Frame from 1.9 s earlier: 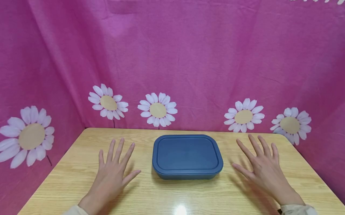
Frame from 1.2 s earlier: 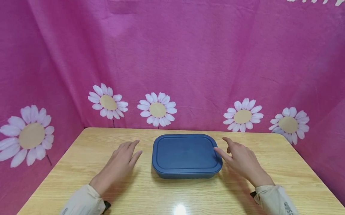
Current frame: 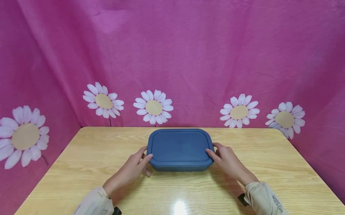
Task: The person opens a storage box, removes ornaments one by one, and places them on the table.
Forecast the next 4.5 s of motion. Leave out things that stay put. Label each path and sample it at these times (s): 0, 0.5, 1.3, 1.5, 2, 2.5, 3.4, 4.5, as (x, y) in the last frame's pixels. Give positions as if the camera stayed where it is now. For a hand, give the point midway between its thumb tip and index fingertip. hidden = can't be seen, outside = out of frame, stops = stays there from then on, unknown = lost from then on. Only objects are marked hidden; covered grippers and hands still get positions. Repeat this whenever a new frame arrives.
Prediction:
blue box lid: (181, 147) (181, 146) (180, 145) (179, 151) (179, 180) (181, 198) (181, 201) (180, 197)
left hand: (155, 148) (156, 148) (150, 147) (148, 148) (144, 174) (146, 195) (148, 195) (148, 152)
right hand: (207, 146) (209, 144) (209, 144) (211, 149) (219, 176) (222, 197) (217, 196) (210, 158)

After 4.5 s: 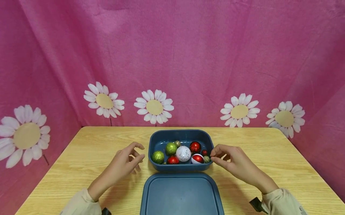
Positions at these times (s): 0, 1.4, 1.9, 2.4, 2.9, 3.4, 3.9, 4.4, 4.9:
red and white striped ornament: (197, 159) (195, 161) (197, 157) (201, 152) (212, 142) (223, 141) (225, 149) (225, 150) (227, 152)
left hand: (149, 151) (159, 149) stops
right hand: (210, 157) (193, 156) (195, 151) (199, 148) (210, 137) (220, 137) (222, 144) stops

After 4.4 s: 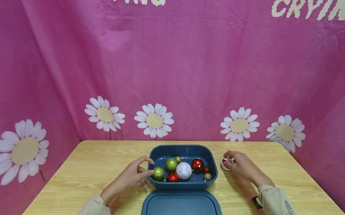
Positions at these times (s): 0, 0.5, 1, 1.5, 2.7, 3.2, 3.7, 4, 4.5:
shiny red ornament: (197, 165) (197, 165) (197, 165) (197, 165) (196, 169) (201, 162) (214, 157) (226, 161) (232, 171)
right hand: (223, 158) (223, 156) (212, 150) (195, 162) (196, 164) (201, 159) (214, 156) (226, 159) (230, 170)

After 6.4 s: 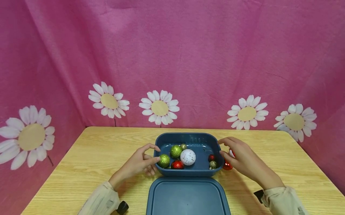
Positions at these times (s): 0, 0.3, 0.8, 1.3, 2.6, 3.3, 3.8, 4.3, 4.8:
large white ornament: (188, 157) (188, 157) (188, 157) (191, 159) (205, 146) (230, 134) (229, 143) (229, 148) (230, 151)
right hand: (218, 146) (207, 144) (189, 153) (191, 156) (204, 144) (226, 131) (225, 138) (224, 142) (224, 142)

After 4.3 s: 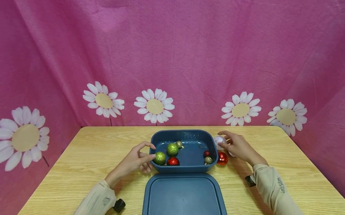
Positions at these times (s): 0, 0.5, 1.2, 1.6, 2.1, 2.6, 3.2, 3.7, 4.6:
large white ornament: (220, 143) (219, 146) (229, 135) stops
small dark red ornament: (206, 153) (206, 153) (206, 153) hidden hidden hidden hidden hidden (213, 141)
right hand: (218, 138) (218, 139) (208, 138) (202, 149) (204, 153) (203, 155) (204, 157) (203, 151) (210, 141)

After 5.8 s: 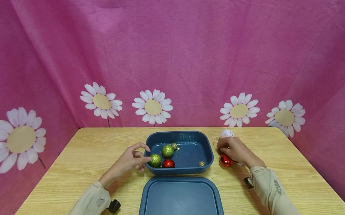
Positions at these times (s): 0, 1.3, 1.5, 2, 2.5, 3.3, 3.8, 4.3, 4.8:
small gold glitter ornament: (202, 164) (202, 164) (202, 164) hidden hidden (196, 162) (201, 153) (212, 142) (225, 138)
right hand: (219, 147) (210, 143) (203, 147) (196, 162) (197, 163) (195, 158) (200, 149) (212, 140) (225, 136)

